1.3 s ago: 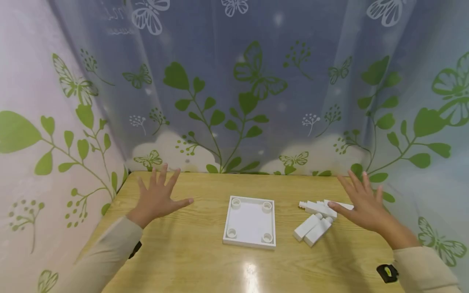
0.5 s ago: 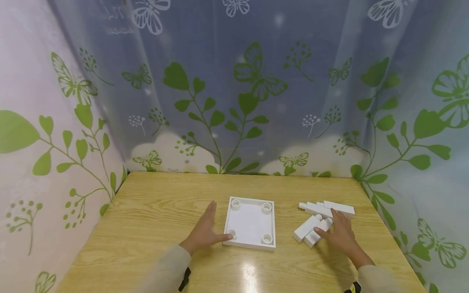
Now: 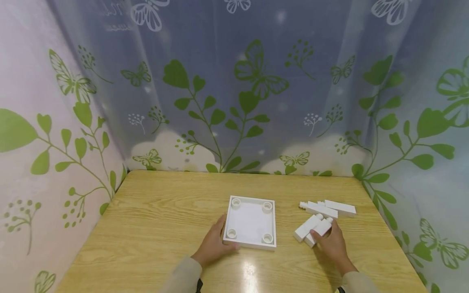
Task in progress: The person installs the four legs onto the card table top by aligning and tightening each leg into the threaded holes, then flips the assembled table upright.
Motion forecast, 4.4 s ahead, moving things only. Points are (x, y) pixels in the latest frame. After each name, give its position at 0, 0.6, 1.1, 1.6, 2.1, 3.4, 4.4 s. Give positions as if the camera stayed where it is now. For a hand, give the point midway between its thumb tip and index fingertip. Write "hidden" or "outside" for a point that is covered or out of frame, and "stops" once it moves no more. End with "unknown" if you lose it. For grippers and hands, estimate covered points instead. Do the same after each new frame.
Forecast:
white square table leg: (319, 232) (319, 233) (320, 233) (324, 232) (327, 235) (287, 207) (250, 192)
right hand: (316, 222) (319, 221) (319, 224) (322, 231) (326, 237) (289, 202) (253, 185)

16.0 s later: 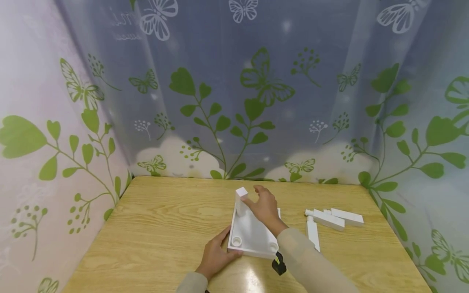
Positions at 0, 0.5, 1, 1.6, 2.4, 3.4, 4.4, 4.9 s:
white square table leg: (313, 234) (313, 234) (313, 234) (313, 234) (312, 234) (293, 217) (284, 205) (277, 204)
right hand: (248, 189) (267, 196) (297, 214) (309, 234) (311, 234) (293, 212) (285, 195) (277, 190)

